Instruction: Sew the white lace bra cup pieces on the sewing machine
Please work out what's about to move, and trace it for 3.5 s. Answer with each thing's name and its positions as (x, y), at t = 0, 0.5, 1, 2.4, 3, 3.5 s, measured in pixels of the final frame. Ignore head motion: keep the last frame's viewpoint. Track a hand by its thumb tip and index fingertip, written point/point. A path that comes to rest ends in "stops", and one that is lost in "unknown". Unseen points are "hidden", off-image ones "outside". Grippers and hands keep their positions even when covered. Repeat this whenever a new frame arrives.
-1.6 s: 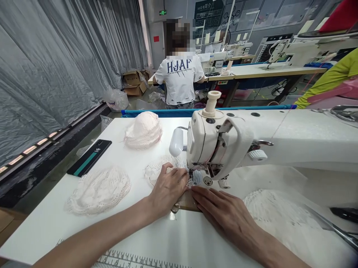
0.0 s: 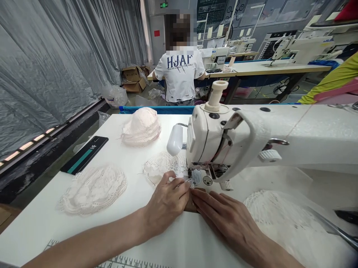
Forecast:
white lace bra cup piece: (165, 167) (164, 167) (165, 166) (193, 221) outside outside
left hand: (186, 190)/(191, 195) (186, 191)/(189, 194) (183, 187)/(189, 190) outside outside/(189, 238) outside
right hand: (206, 205)/(192, 202) (206, 204)/(193, 203) (203, 202)/(190, 194) (297, 251)/(288, 247) outside outside

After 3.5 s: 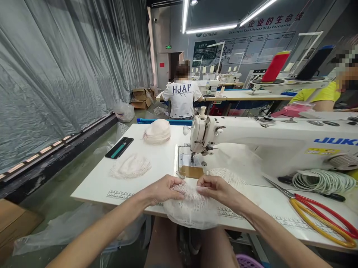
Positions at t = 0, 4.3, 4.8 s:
white lace bra cup piece: (190, 205) (205, 178) (225, 209)
left hand: (195, 198)/(197, 194) (193, 173)/(191, 177) (197, 175)/(197, 176)
right hand: (196, 188)/(202, 193) (220, 139)/(215, 145) (333, 202)/(312, 208)

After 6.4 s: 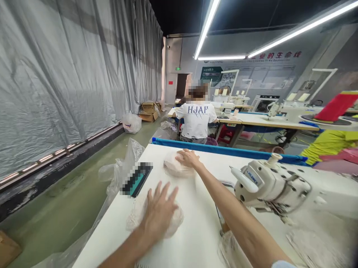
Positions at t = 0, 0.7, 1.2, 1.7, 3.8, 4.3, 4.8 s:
white lace bra cup piece: (232, 252) (232, 252) (232, 252) outside (272, 254) stops
domed stack of pale pink bra cups: (179, 165) (188, 200) (196, 255) (216, 259) hidden outside (217, 256)
flat stack of pale lace pieces: (156, 216) (140, 193) (141, 195) stops
left hand: (168, 199)/(175, 185) (155, 208)/(161, 197) (154, 202)/(157, 190) (230, 267)/(220, 225) unknown
right hand: (175, 155)/(178, 150) (184, 185)/(188, 182) (191, 227)/(190, 213) (262, 267)/(249, 239) unknown

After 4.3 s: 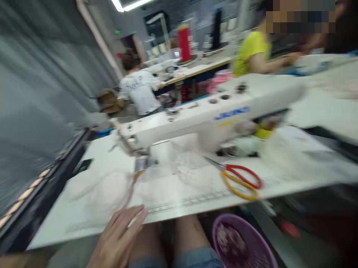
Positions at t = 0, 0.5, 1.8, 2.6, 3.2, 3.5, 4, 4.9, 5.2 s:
domed stack of pale pink bra cups: (111, 195) (107, 198) (86, 208) (91, 210) (90, 208) (91, 207) (97, 204) (94, 207) (93, 207)
left hand: (128, 222)/(141, 207) (115, 180)/(118, 169) (91, 221)/(95, 210) (89, 210)/(104, 207) (100, 217)/(105, 206) (99, 207)/(104, 205) (100, 212)/(106, 207) (92, 214)/(107, 207) (106, 214)/(110, 205)

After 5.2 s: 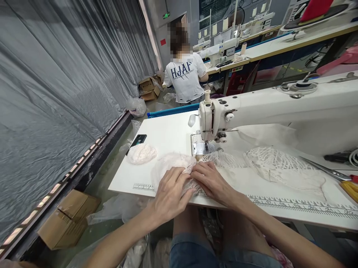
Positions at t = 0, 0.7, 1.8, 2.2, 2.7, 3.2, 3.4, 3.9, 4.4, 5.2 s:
domed stack of pale pink bra cups: (175, 174) (175, 175) (162, 173) (159, 173) (162, 174) (160, 174) (161, 173) (161, 174) (158, 171) (156, 174)
left hand: (189, 185)/(192, 178) (187, 177)/(191, 175) (162, 176)/(172, 180) (168, 176)/(169, 172) (160, 176)/(170, 181) (167, 180)/(169, 176) (163, 170)/(163, 169) (162, 178)/(173, 178) (160, 166)/(161, 168) (159, 179)/(162, 181)
right hand: (195, 177)/(191, 180) (197, 175)/(193, 174) (179, 180)/(176, 184) (173, 174)/(170, 175) (177, 185)/(172, 186) (175, 177)/(171, 176) (175, 187)/(173, 185) (181, 178)/(176, 179) (170, 176)/(168, 173) (168, 182)/(166, 185)

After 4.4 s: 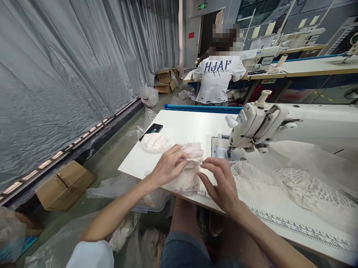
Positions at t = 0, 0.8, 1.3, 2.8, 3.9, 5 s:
domed stack of pale pink bra cups: (185, 166) (179, 168) (177, 168) (176, 165) (177, 166) (179, 155)
left hand: (187, 160)/(188, 163) (183, 174)/(185, 176) (181, 163)/(181, 161) (176, 163)/(180, 167) (170, 165)/(182, 172) (175, 147)/(175, 151)
right hand: (198, 174)/(197, 170) (191, 180)/(188, 182) (187, 185)/(183, 184) (186, 183)/(183, 182) (189, 178)/(186, 180) (191, 158)/(186, 159)

